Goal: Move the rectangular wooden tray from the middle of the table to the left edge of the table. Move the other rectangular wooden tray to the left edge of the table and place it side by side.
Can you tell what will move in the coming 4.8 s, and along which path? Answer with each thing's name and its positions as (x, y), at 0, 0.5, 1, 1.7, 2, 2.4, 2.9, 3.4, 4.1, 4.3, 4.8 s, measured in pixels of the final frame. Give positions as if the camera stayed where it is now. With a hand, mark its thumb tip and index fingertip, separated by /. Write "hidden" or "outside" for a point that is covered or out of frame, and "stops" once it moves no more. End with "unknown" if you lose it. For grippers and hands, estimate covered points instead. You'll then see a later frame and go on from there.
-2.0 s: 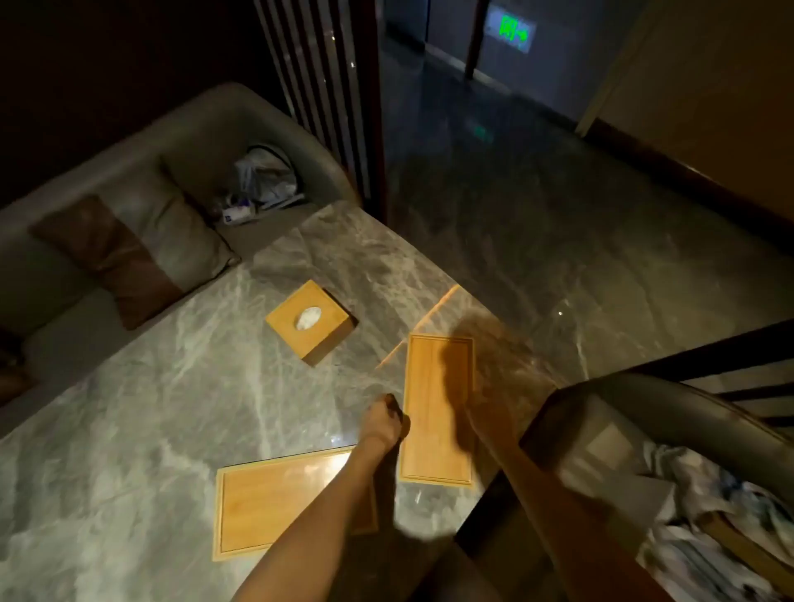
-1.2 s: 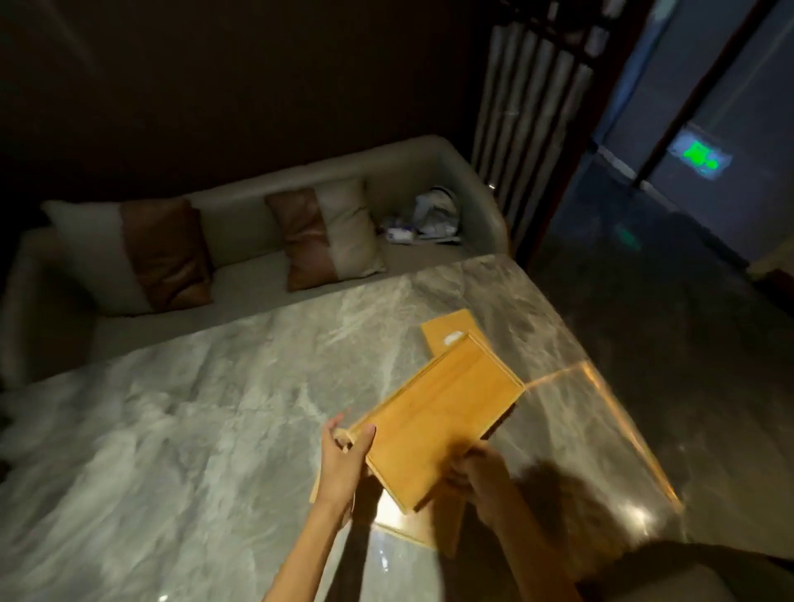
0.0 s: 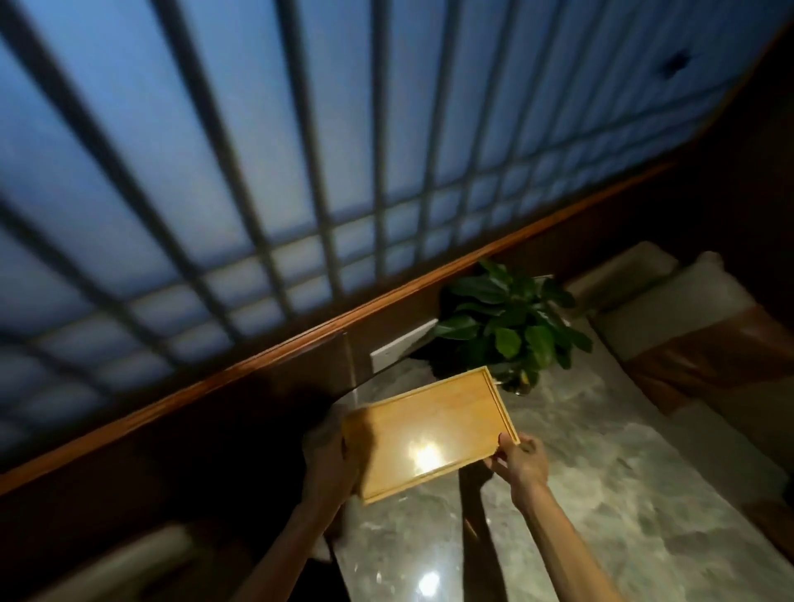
rectangular wooden tray: (429, 434) (374, 428) (368, 423) (406, 391) stops
left hand: (354, 438)/(354, 442) (314, 448)/(313, 448) (328, 481)/(328, 459) (379, 453)/(379, 425) (381, 455)/(383, 427) (372, 417)/(376, 408) (542, 571)/(551, 554) outside outside outside outside
right hand: (501, 440)/(509, 438) (430, 413)/(437, 413) (408, 448)/(409, 417) (441, 420)/(450, 388) (444, 416)/(453, 388) (464, 394)/(449, 409) outside outside outside outside outside

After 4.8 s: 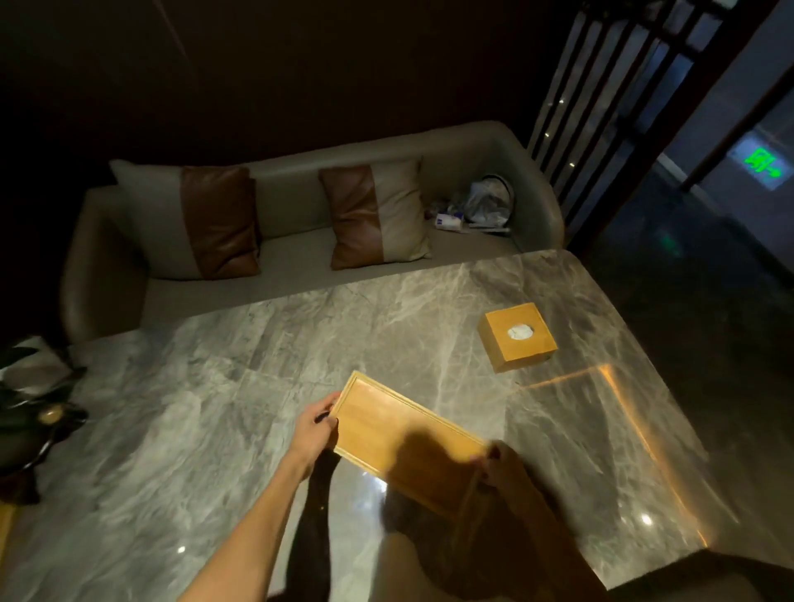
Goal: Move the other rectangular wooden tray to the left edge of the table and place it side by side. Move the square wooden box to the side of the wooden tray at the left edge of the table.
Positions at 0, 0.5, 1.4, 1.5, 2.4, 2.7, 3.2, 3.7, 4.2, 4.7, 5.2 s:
rectangular wooden tray: (407, 443) (153, 402) (38, 599) (48, 591) (57, 549) (54, 548) (49, 551) (51, 543) stops
left hand: (334, 421)/(339, 392) (124, 499)/(136, 491) outside outside outside outside outside outside outside (46, 518)/(66, 513) (349, 411)/(356, 413)
right hand: (477, 461)/(483, 452) (183, 491)/(197, 475) (64, 552)/(85, 539) (70, 543)/(99, 518) (82, 501)/(105, 471) (81, 499)/(104, 470) (74, 504)/(98, 476) (15, 505)/(10, 513) (107, 533)/(93, 529) (203, 481)/(206, 464) (516, 437)/(508, 421)

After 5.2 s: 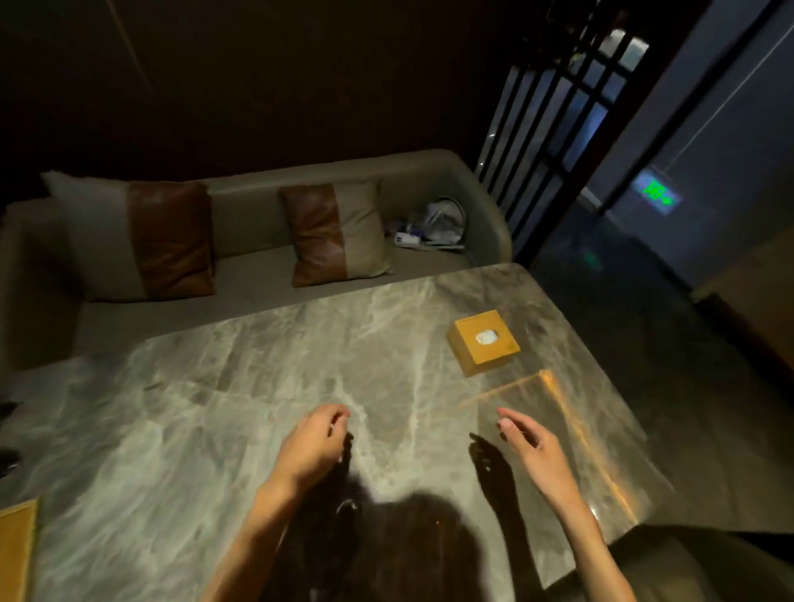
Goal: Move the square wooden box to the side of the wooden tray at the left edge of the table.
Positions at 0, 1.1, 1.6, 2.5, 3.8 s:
square wooden tissue box: (484, 341) (484, 339) (368, 371) outside outside
left hand: (345, 418)/(351, 419) (491, 333)/(469, 328) (363, 371)/(339, 362) outside outside
right hand: (504, 425)/(494, 413) (496, 336)/(499, 339) (382, 366)/(379, 353) outside outside

